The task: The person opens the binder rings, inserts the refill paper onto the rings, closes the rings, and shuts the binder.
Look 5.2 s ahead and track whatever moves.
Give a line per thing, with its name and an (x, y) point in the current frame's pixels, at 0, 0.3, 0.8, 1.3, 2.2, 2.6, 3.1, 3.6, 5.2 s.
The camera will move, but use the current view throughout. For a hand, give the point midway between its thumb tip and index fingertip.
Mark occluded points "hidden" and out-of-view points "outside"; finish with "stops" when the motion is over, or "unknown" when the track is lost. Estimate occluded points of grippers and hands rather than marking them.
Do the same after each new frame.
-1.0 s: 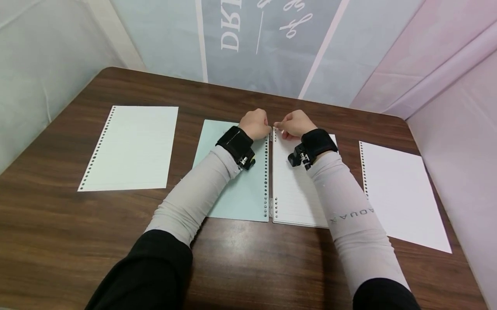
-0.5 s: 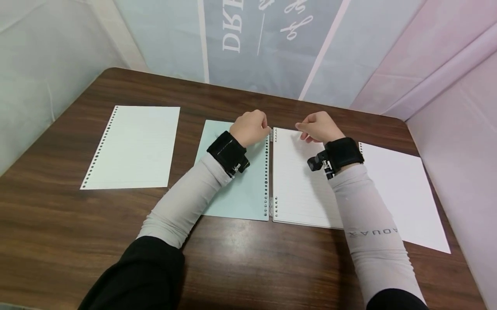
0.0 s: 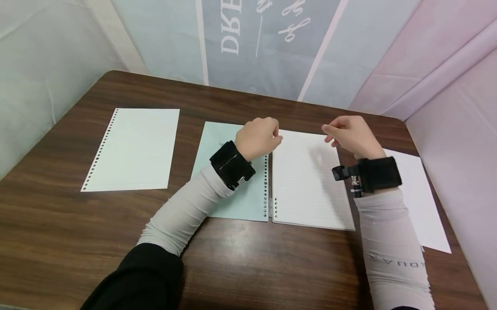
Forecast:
left hand: (281, 138) (287, 142) (295, 149) (305, 156) (336, 176) (346, 185) (356, 194) (361, 199) (363, 164)
right hand: (330, 129) (348, 136) (382, 146) (407, 164) (438, 179) unknown

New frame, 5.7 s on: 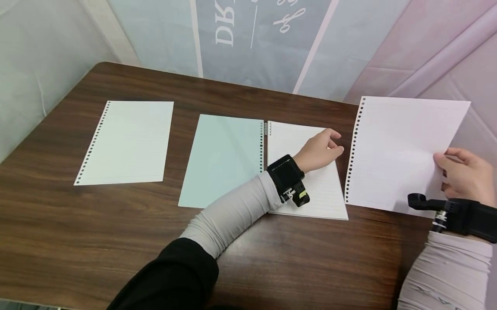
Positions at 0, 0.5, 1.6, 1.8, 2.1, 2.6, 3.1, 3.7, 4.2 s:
white loose-leaf refill sheet: hidden (399, 147) (409, 141) (404, 138) (399, 136) (383, 131) (360, 130) (336, 137) (320, 144)
left hand: (348, 142) (350, 148) (357, 149) (353, 145) (348, 141) (332, 136) (311, 136) (289, 137) (274, 146)

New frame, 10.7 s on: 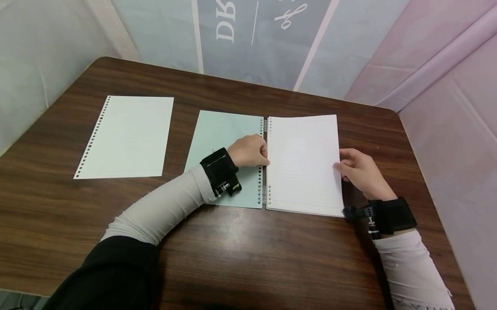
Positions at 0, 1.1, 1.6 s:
left hand: (270, 162) (272, 206) (279, 154)

